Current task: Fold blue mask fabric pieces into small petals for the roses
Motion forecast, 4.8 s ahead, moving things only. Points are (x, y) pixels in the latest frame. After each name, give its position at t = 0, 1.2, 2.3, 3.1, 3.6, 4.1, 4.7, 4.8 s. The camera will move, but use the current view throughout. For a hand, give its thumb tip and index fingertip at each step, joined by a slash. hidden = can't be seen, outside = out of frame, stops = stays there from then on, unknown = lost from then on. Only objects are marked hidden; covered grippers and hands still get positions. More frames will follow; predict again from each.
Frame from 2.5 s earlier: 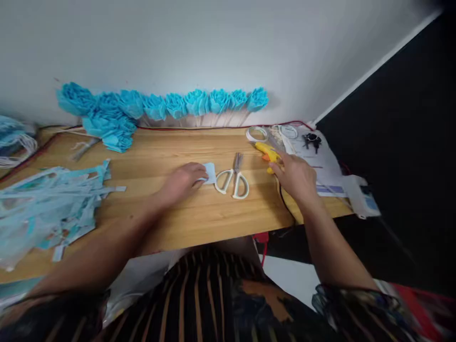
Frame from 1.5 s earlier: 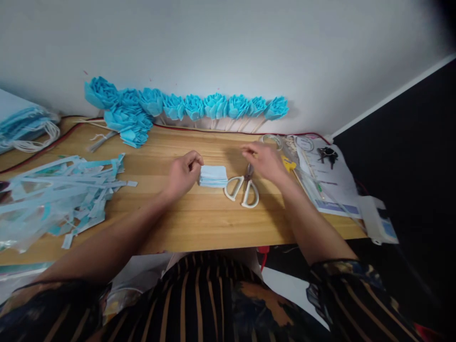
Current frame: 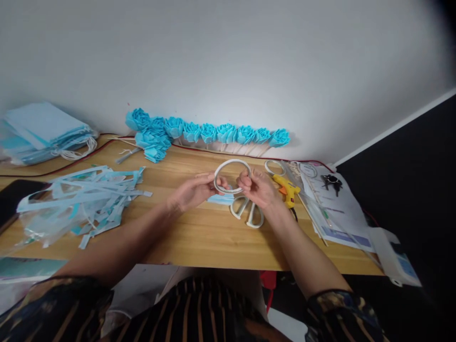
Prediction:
white tape roll: (232, 177) (230, 198) (230, 178) (232, 180) (234, 180) (233, 183) stops
left hand: (217, 174)/(218, 185) (225, 195)/(230, 206) (218, 179)/(229, 179) (219, 182)/(231, 182) (221, 182)/(228, 189) (221, 182)/(227, 192) (213, 174)/(225, 191) (212, 173)/(225, 191)
right hand: (250, 172)/(244, 177) (242, 177)/(242, 184) (243, 170)/(241, 176) (244, 169)/(243, 176) (250, 175)/(243, 181) (246, 173)/(241, 182) stops

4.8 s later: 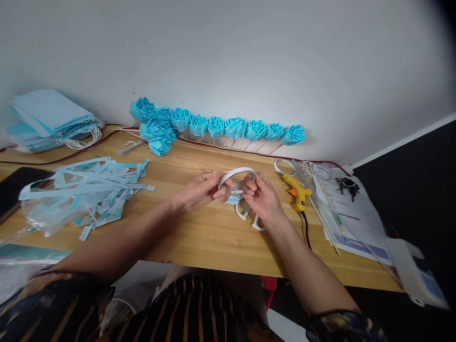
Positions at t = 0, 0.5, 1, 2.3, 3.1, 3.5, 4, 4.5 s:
white tape roll: (237, 181) (222, 158) (227, 167) (229, 168) (231, 170) (231, 169) (226, 163) (219, 156)
white-handled scissors: (251, 210) (251, 210) (271, 214) (246, 197) (244, 192) (246, 190) (257, 196) (248, 192)
left hand: (219, 170)/(232, 190) (196, 145)/(220, 165) (216, 170)/(231, 169) (216, 177)/(232, 172) (218, 185)/(232, 175) (217, 181)/(232, 175) (220, 167)/(225, 173) (210, 161)/(218, 168)
right hand: (254, 169)/(250, 180) (278, 170)/(273, 168) (259, 216)/(271, 193) (261, 202)/(227, 198) (249, 193)/(227, 195) (251, 195)/(228, 192) (273, 208)/(239, 201) (255, 196)/(235, 194)

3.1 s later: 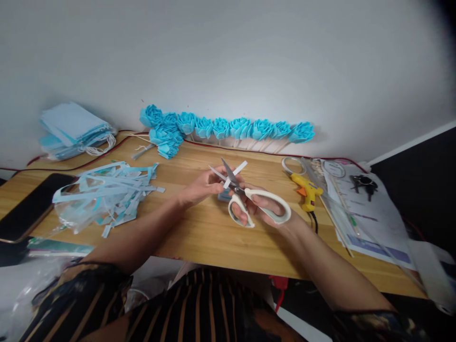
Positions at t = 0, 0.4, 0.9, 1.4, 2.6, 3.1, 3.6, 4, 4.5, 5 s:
white tape roll: (236, 173) (235, 172) (231, 166) (224, 159) (238, 170) (228, 162) (225, 159) (235, 168) stops
white-handled scissors: (247, 196) (249, 193) (259, 200) (251, 195) (251, 194) (255, 194) (251, 197) (253, 197) stops
left hand: (223, 188)/(237, 177) (222, 184)/(237, 177) (225, 170)/(230, 176) (215, 165)/(223, 170) (229, 178)/(234, 181) (218, 163)/(219, 175) (217, 162)/(224, 172) (226, 174)/(229, 184) stops
right hand: (253, 195)/(232, 197) (255, 198)/(233, 194) (277, 211)/(244, 203) (259, 198)/(240, 196) (254, 198)/(235, 192) (265, 199)/(240, 192) (255, 198)/(237, 196) (262, 204)/(237, 197) (260, 199)/(237, 195) (261, 199)/(240, 195)

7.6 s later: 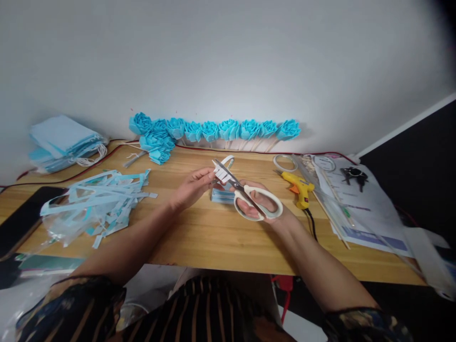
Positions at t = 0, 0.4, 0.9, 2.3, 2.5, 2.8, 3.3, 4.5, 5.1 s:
white-handled scissors: (246, 191) (238, 196) (238, 201) (237, 194) stops
left hand: (215, 174)/(223, 178) (214, 173)/(219, 175) (209, 166)/(217, 169) (210, 170)/(216, 178) (211, 168)/(216, 177) (210, 168)/(215, 177) (210, 169)/(215, 177) (213, 171)/(218, 173) (212, 166)/(215, 169)
right hand: (253, 193)/(232, 193) (239, 201)/(226, 197) (240, 215)/(225, 201) (242, 197)/(227, 194) (242, 198)/(227, 195) (242, 197)/(229, 194) (243, 197)/(227, 193) (236, 204)/(228, 195) (231, 208)/(227, 199)

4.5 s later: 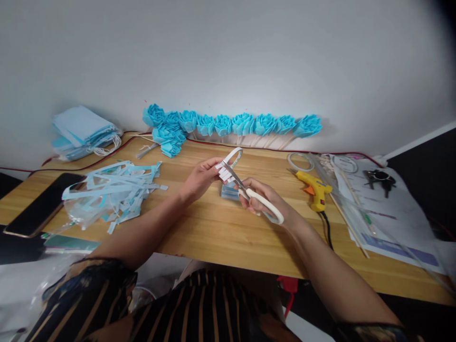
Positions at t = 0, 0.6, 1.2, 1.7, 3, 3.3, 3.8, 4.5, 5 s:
white tape roll: (231, 159) (228, 159) (225, 160) (224, 158) (224, 154) (224, 155) (233, 158) (270, 173) (270, 173)
white-handled scissors: (249, 193) (250, 193) (260, 179) (262, 184) (257, 189) (258, 187) (338, 202) (345, 247) (285, 208)
left hand: (226, 165)/(230, 168) (224, 161)/(227, 165) (221, 159)/(226, 162) (217, 158)/(227, 159) (208, 145)/(227, 154) (207, 144)/(227, 155) (230, 167)/(229, 163) (269, 149)/(273, 140) (236, 175)/(242, 171)
right hand: (250, 201)/(239, 192) (243, 205)/(238, 196) (264, 177)/(249, 178) (274, 185)/(246, 176) (267, 188)/(243, 190) (264, 186)/(241, 186) (341, 214)/(323, 200) (411, 258)/(335, 244) (303, 202)/(293, 204)

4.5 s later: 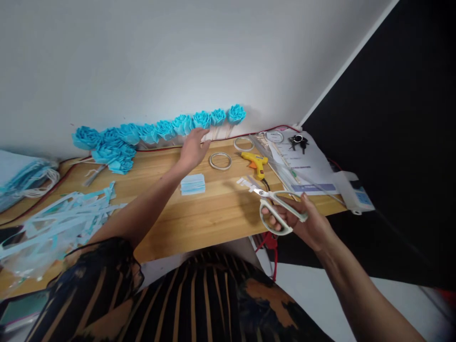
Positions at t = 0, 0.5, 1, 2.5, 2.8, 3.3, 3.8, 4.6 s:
white-handled scissors: (269, 199) (235, 186) stops
left hand: (210, 142)/(211, 133) (188, 172)/(192, 167) (194, 194)/(198, 183) (201, 206)/(203, 200) (201, 206)/(203, 201) (197, 200)/(201, 195) (190, 188)/(194, 190) (198, 173)/(203, 165)
right hand: (297, 191)/(266, 200) (244, 177)/(242, 180) (233, 190)/(232, 186) (227, 181)/(215, 178) (235, 184)/(230, 175) (236, 191)/(234, 179) (235, 193)/(235, 179) (233, 189)/(233, 176)

